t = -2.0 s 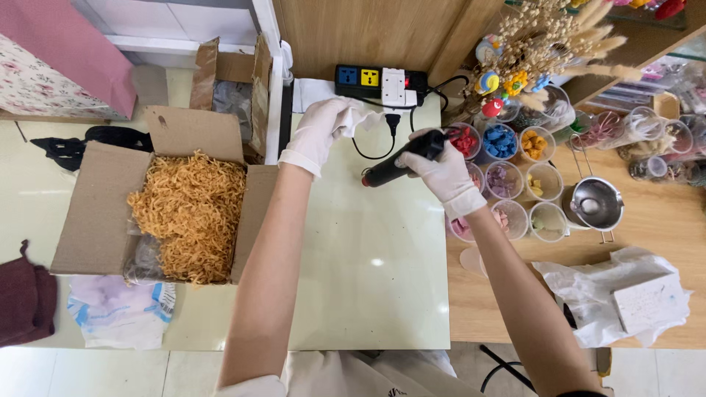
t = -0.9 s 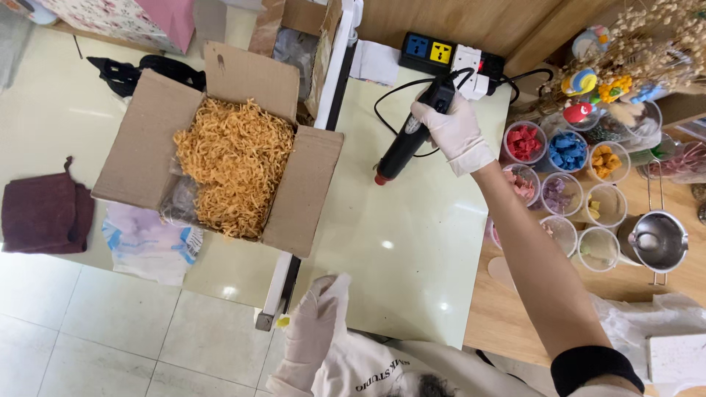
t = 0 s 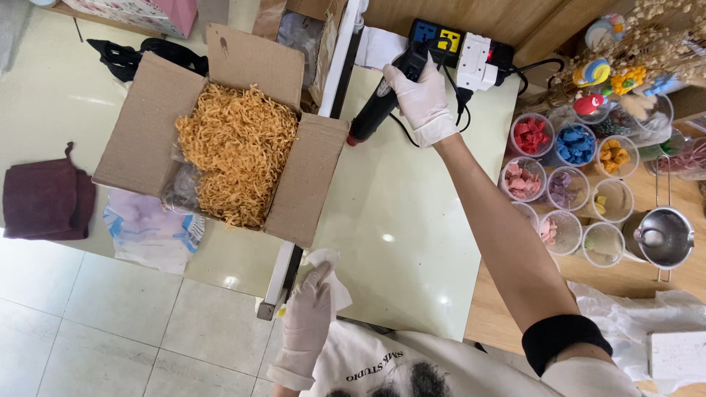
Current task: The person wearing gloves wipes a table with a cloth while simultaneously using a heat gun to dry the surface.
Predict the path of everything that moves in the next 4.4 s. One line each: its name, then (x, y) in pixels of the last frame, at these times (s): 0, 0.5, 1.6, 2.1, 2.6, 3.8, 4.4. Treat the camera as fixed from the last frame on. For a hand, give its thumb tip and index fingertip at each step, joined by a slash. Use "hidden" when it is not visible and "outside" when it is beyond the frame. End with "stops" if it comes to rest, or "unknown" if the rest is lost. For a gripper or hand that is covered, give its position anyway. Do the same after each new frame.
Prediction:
black corded heat gun with red tip: (388, 93) (390, 91) (464, 99) (473, 95) (430, 120) (357, 234) (351, 279)
white wiping cloth: (330, 276) (344, 247) (364, 183) (394, 185) (353, 211) (377, 299) (378, 296)
left hand: (325, 286)/(328, 265) (344, 259)/(346, 240) (390, 197)/(373, 164) (408, 207)/(402, 171) (379, 231)/(352, 197) (415, 304)/(376, 288) (414, 313)/(380, 290)
right hand: (386, 66)/(398, 64) (382, 74)/(393, 73) (478, 80)/(490, 69) (489, 83)/(499, 72) (449, 108)/(456, 96) (361, 216)/(360, 205) (353, 266)/(354, 249)

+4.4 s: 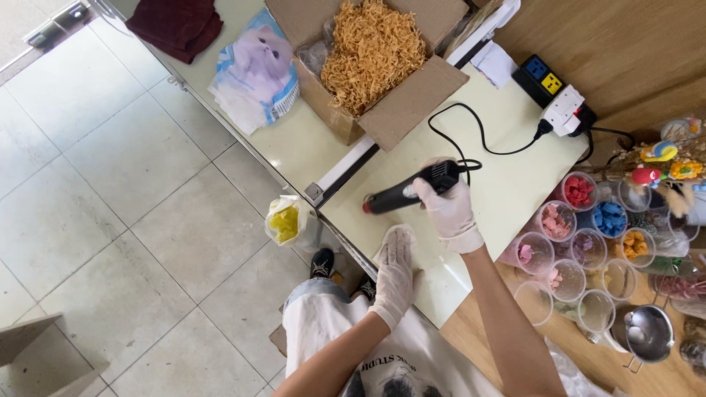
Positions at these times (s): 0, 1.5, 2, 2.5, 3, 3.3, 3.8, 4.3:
black corded heat gun with red tip: (413, 190) (500, 204) (527, 293) (492, 309) (481, 307) (479, 304) (474, 306) (534, 315)
white wiping cloth: (398, 241) (357, 187) (396, 243) (406, 220) (406, 220) (404, 220) (401, 221) (436, 258)
left hand: (420, 272)/(404, 236) (371, 228)/(371, 187) (388, 276)/(410, 252) (399, 247)/(418, 232) (398, 247)/(419, 233) (398, 247)/(417, 233) (394, 249)/(414, 232) (424, 286)/(447, 273)
right hand: (422, 179)/(431, 167) (521, 206)/(541, 197) (553, 294)/(575, 286) (496, 309)/(512, 299) (480, 309)/(498, 299) (476, 308)/(494, 297) (474, 310)/(489, 297) (543, 321)/(558, 317)

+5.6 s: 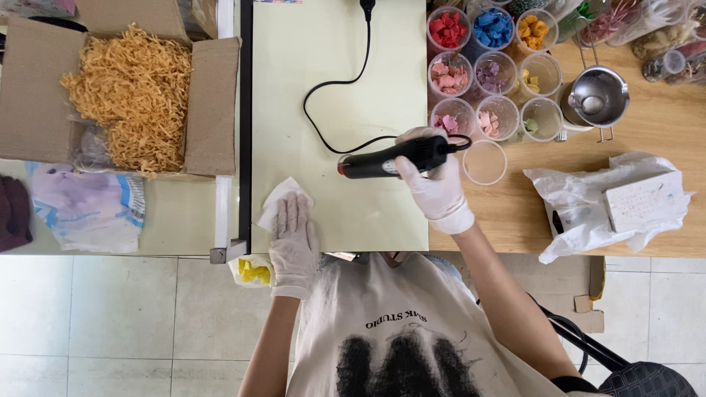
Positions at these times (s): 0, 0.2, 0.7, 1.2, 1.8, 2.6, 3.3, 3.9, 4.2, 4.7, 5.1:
black corded heat gun with red tip: (393, 161) (365, 158) (352, 160) (362, 157) (355, 151) (357, 152) (382, 142) (429, 164) (431, 165) (455, 188) (451, 209)
white wiping cloth: (285, 205) (276, 204) (273, 205) (272, 203) (272, 203) (273, 202) (306, 155) (310, 148) (341, 187) (348, 196) (344, 178)
left hand: (315, 224)/(304, 196) (305, 223)/(291, 196) (303, 223)/(288, 197) (303, 223)/(287, 196) (304, 223)/(288, 195) (305, 223)/(288, 194) (336, 188)/(330, 155) (333, 188)/(335, 156) (345, 218)/(358, 189) (348, 232)/(367, 207) (348, 211)/(361, 184)
right hand: (399, 162)/(411, 141) (366, 161)/(377, 138) (349, 163)/(358, 143) (359, 156)/(368, 138) (353, 152)/(362, 133) (354, 154)/(365, 134) (384, 141)/(393, 124) (434, 164)/(443, 145) (435, 166)/(445, 147) (458, 198)/(464, 179) (455, 213)/(460, 192)

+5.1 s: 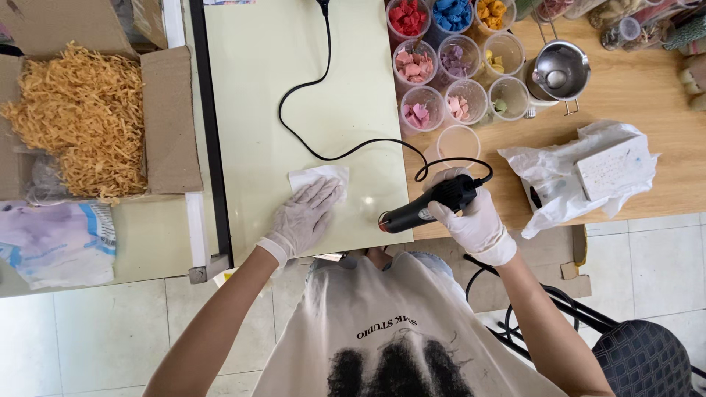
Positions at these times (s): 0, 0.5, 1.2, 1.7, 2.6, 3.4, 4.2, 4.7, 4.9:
black corded heat gun with red tip: (428, 206) (422, 209) (423, 209) (444, 216) (458, 218) (464, 224) (493, 204) (493, 182) (482, 191)
white wiping cloth: (319, 183) (317, 181) (317, 181) (317, 180) (318, 180) (318, 181) (385, 207) (352, 128) (346, 129)
left hand: (327, 217)/(337, 187) (323, 217)/(338, 187) (324, 217)/(337, 187) (325, 218)/(336, 186) (325, 218)/(336, 186) (326, 217)/(337, 185) (380, 244)/(400, 217) (371, 160)/(379, 134) (364, 158)/(368, 127)
right hand: (433, 210)/(435, 187) (428, 210)/(434, 190) (427, 213)/(432, 192) (448, 217)/(450, 198) (461, 216)/(463, 201) (470, 222)/(475, 206) (511, 202)/(517, 184) (508, 185)/(521, 166) (495, 194)/(506, 174)

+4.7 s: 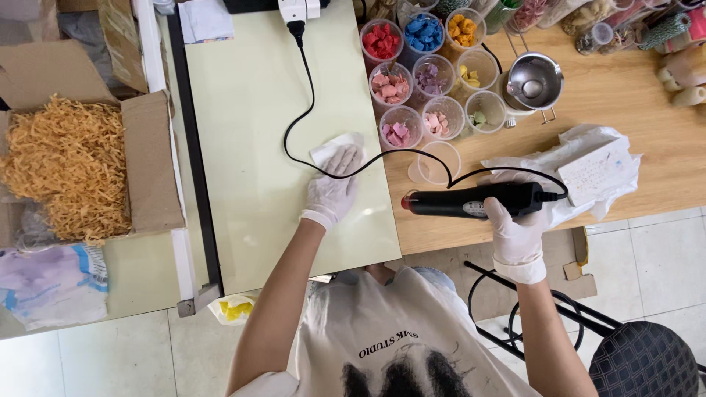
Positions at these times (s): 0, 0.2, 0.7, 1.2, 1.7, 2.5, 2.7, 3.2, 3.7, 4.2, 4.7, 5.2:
black corded heat gun with red tip: (472, 202) (462, 211) (450, 188) (450, 189) (428, 188) (412, 149) (411, 143) (414, 126) (391, 74) (379, 50) (365, 24) (393, 21)
white wiping cloth: (336, 152) (331, 154) (330, 159) (330, 156) (322, 150) (324, 151) (318, 143) (302, 140) (303, 135) (304, 132) (301, 111) (330, 56)
left hand: (357, 182)/(363, 157) (350, 180)/(351, 151) (348, 177)/(348, 153) (341, 165)/(344, 150) (336, 159)/(342, 148) (339, 163)/(340, 149) (335, 158)/(334, 141) (324, 141)/(324, 131) (314, 116)/(323, 126) (321, 128)/(324, 129) (327, 113)/(317, 101) (347, 70)/(345, 50)
right hand: (487, 204)/(497, 185) (475, 214)/(484, 194) (453, 195)/(463, 174) (451, 197)/(462, 174) (430, 194)/(444, 175) (411, 151)/(422, 139) (413, 142)/(426, 129) (414, 123)/(424, 110) (391, 71)/(405, 59) (375, 46)/(387, 29) (358, 21)/(370, 4) (392, 17)/(404, 1)

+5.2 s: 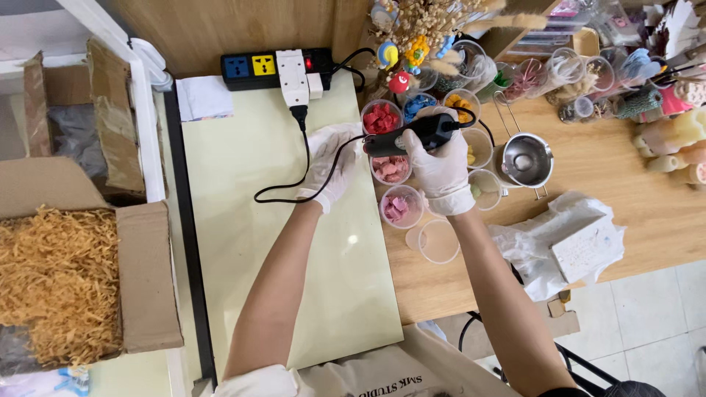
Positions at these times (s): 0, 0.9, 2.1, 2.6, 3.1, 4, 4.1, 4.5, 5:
black corded heat gun with red tip: (408, 138) (443, 191) (423, 224) (433, 225) (452, 237) (366, 139) (363, 134) (358, 122) (360, 136)
white wiping cloth: (334, 141) (389, 281) (330, 183) (346, 209) (332, 185) (315, 234) stops
left hand: (351, 155)/(349, 135) (387, 316)/(398, 278) (341, 210)/(350, 179) (358, 244)/(366, 213) (347, 211)/(352, 181) (346, 262)/(330, 226) stops
right hand: (407, 134)/(419, 121) (442, 190)/(455, 177) (419, 223)/(428, 213) (431, 225)/(443, 212) (456, 236)/(467, 223) (364, 128)/(376, 119) (359, 125)/(371, 118) (353, 111)/(367, 103) (356, 119)/(367, 112)

